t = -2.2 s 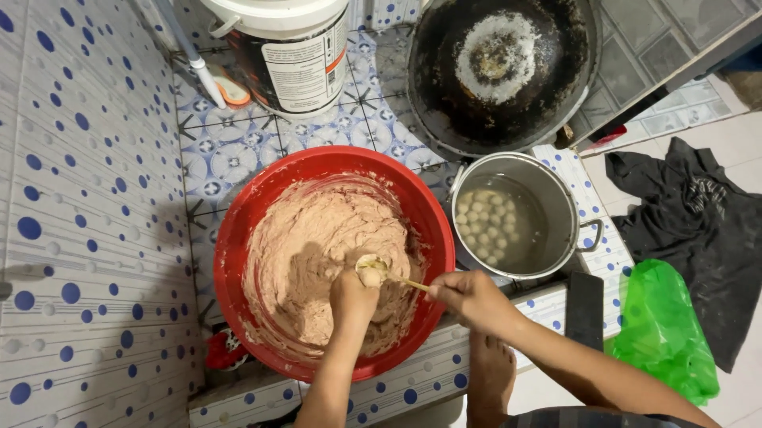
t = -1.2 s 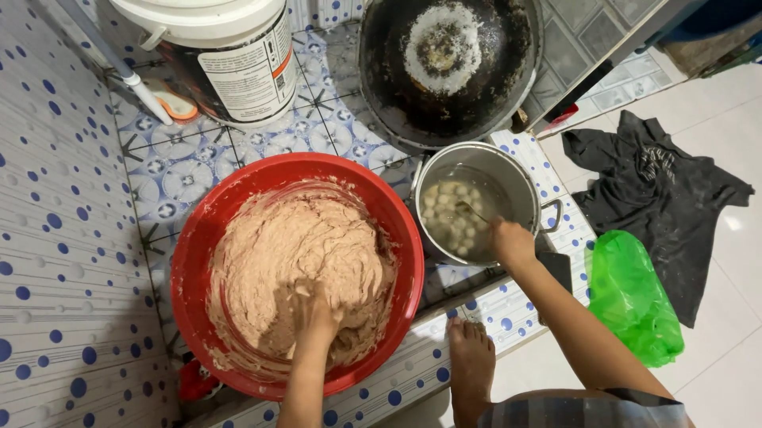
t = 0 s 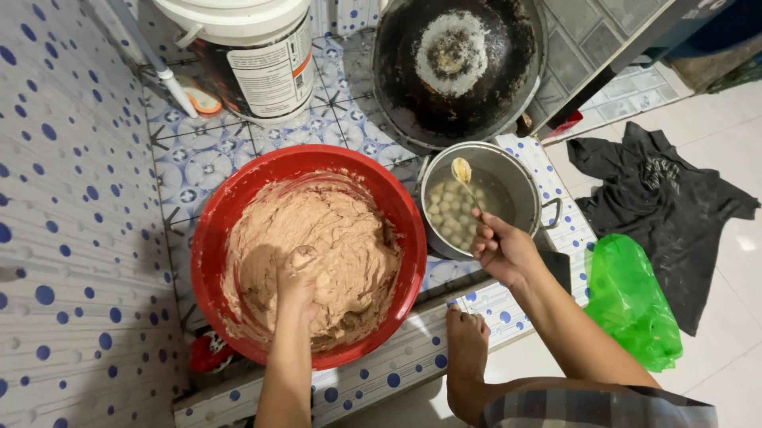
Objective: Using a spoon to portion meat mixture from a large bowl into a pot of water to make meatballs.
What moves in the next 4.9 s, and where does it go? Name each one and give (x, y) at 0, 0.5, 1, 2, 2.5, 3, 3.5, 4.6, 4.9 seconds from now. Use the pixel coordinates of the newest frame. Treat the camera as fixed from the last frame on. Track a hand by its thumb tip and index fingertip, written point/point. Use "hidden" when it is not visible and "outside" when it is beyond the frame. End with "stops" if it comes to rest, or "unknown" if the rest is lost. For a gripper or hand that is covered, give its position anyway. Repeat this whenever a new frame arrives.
gold metal spoon: (469, 190) (436, 211) (436, 212) (436, 210) (431, 208) (376, 248) (364, 272) (489, 208) (416, 236)
small raw meatball: hidden hidden hidden hidden (320, 261) (329, 265) (338, 268) hidden hidden
left hand: (324, 261)/(305, 250) (324, 258)/(327, 253) (344, 270)/(330, 265) (342, 268)/(337, 258) (350, 261)/(339, 265) (355, 270)/(343, 264) (356, 278)/(351, 273) (346, 279)/(348, 279) (350, 261)/(331, 270)
right hand: (486, 214)/(475, 209) (458, 237)/(446, 233) (459, 237)/(446, 234) (459, 237)/(447, 232) (454, 236)/(444, 233) (415, 271)/(403, 261) (398, 289)/(385, 283) (500, 220)/(497, 218) (449, 248)/(439, 243)

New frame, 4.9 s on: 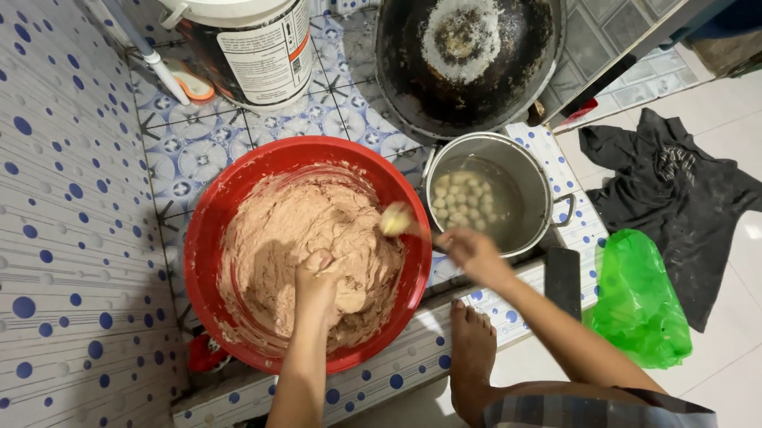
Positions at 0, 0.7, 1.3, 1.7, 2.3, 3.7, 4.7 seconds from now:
gold metal spoon: (416, 231) (382, 291) (391, 283) (392, 279) (392, 278) (392, 279) (394, 241)
left hand: (345, 258)/(325, 267) (350, 253)/(344, 253) (344, 262)/(329, 266) (347, 260)/(337, 248) (333, 249)/(343, 261) (341, 271)/(335, 272) (354, 250)/(350, 255)
right hand: (450, 244)/(440, 238) (414, 294)/(407, 298) (421, 293)/(412, 293) (424, 291)/(415, 291) (425, 291)/(417, 293) (425, 291)/(417, 293) (432, 262)/(419, 259)

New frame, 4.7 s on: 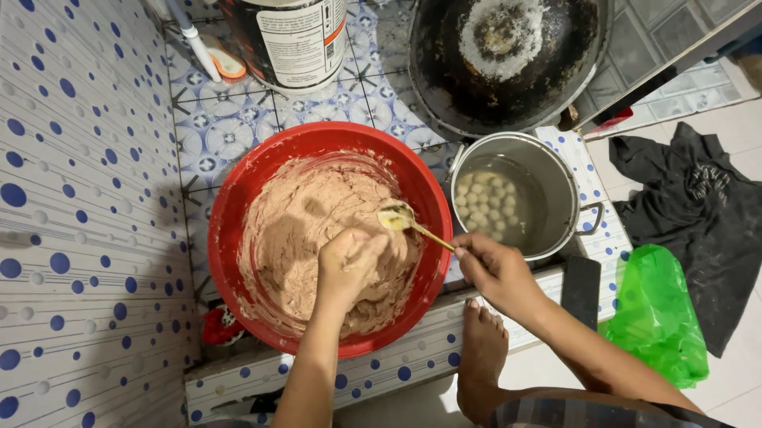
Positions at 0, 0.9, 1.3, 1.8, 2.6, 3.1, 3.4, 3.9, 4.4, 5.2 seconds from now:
gold metal spoon: (423, 231) (398, 263) (424, 238) (505, 211) (404, 277) (413, 247) (367, 275) hidden hidden (531, 141)
small raw meatball: hidden (364, 257) (397, 224) hidden hidden hidden hidden hidden hidden hidden
left hand: (381, 236)/(376, 241) (368, 263)/(368, 259) (367, 258)/(366, 257) (358, 254)/(357, 255) (371, 227)/(371, 222) (353, 237)/(343, 230) (349, 254)/(331, 233) (365, 247)/(358, 233) (347, 227)/(356, 250) (376, 234)/(370, 235)
right hand: (460, 254)/(447, 250) (429, 275)/(423, 282) (465, 254)/(456, 251) (523, 225)/(519, 222) (437, 277)/(430, 285) (447, 258)/(441, 264) (437, 313)/(434, 330) (476, 320)/(476, 302) (476, 325)/(475, 302) (539, 185)/(526, 187)

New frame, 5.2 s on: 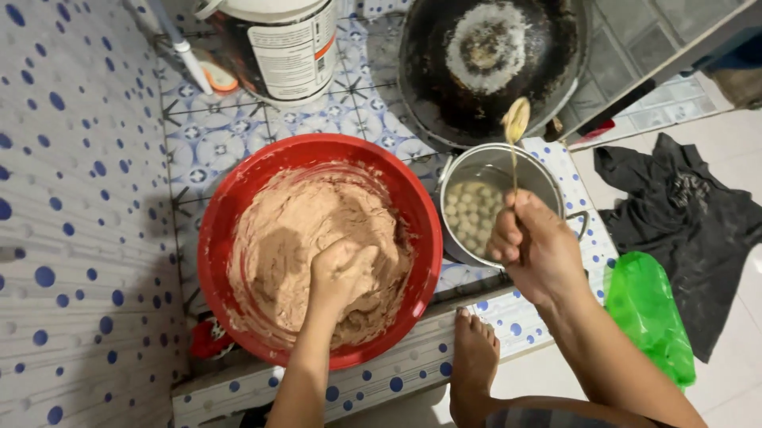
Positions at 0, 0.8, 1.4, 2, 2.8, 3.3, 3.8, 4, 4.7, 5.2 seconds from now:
gold metal spoon: (514, 152) (403, 232) (381, 258) (387, 271) (500, 227) (415, 263) (401, 279) (395, 292) (414, 256) (416, 254)
small raw meatball: hidden hidden (346, 259) (359, 268) hidden hidden hidden hidden hidden hidden
left hand: (368, 244)/(362, 245) (374, 254)/(365, 246) (374, 265)/(364, 264) (363, 282)/(354, 255) (359, 272)/(363, 251) (362, 247)/(356, 234) (393, 255)/(382, 251) (344, 233)/(341, 241) (361, 248)/(361, 252) (372, 260)/(361, 258)
right hand: (524, 195)/(511, 196) (439, 261)/(432, 258) (421, 277)/(416, 273) (427, 279)/(423, 286) (519, 240)/(518, 241) (452, 280)/(445, 273) (432, 281)/(429, 289) (430, 296)/(429, 304) (444, 274)/(440, 277) (447, 272)/(443, 276)

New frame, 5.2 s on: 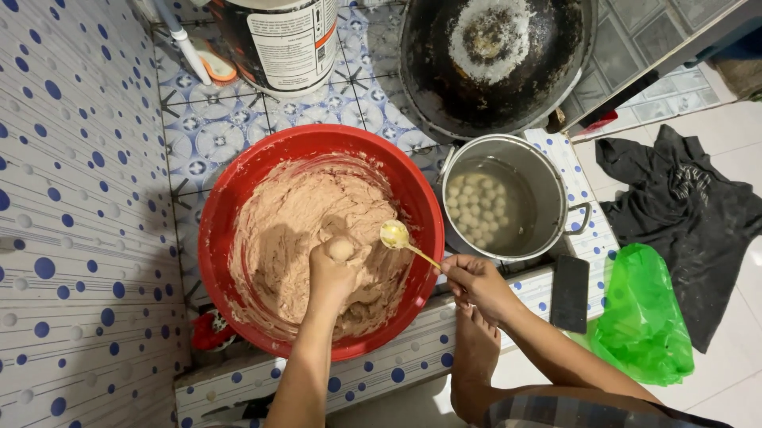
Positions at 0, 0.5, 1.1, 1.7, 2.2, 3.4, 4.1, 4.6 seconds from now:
gold metal spoon: (413, 248) (415, 248) (416, 249) (418, 245) (398, 242) (481, 213) (452, 214) (412, 275)
small raw meatball: (341, 250) hidden hidden hidden (361, 253) (464, 203) hidden hidden
left hand: (368, 255)/(357, 252) (380, 249)/(368, 236) (376, 240)/(370, 244) (369, 236)/(371, 244) (380, 262)/(373, 250) (354, 257)/(357, 263) (372, 254)/(352, 257) (397, 264)/(402, 251)
right hand: (444, 267)/(440, 271) (445, 266)/(443, 270) (446, 266)/(442, 271) (450, 263)/(445, 268) (439, 269)/(431, 261) (505, 226)/(503, 227) (487, 232)/(478, 229) (438, 275)/(434, 283)

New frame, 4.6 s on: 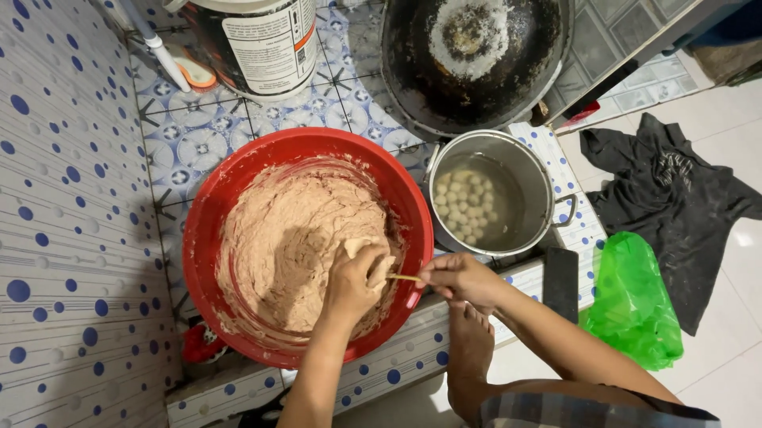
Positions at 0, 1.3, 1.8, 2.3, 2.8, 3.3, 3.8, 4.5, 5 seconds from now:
gold metal spoon: (399, 277) (411, 238) (410, 239) (411, 240) (411, 239) (409, 232) (404, 234) (381, 261) (442, 218)
small raw meatball: hidden hidden hidden hidden hidden (336, 256) (344, 256) (353, 257) (418, 206)
left hand: (384, 266)/(388, 253) (361, 243)/(353, 242) (365, 247)/(351, 248) (361, 261)/(353, 248) (360, 243)/(357, 246) (364, 256)/(354, 262) (378, 254)/(368, 241) (379, 267)/(370, 263) (358, 265)/(357, 267)
right hand: (425, 276)/(421, 284) (446, 255)/(442, 259) (446, 255)/(442, 261) (446, 254)/(442, 260) (446, 254)/(442, 261) (449, 249)/(443, 257) (442, 258)/(435, 257) (415, 277)/(405, 277) (473, 235)/(467, 234)

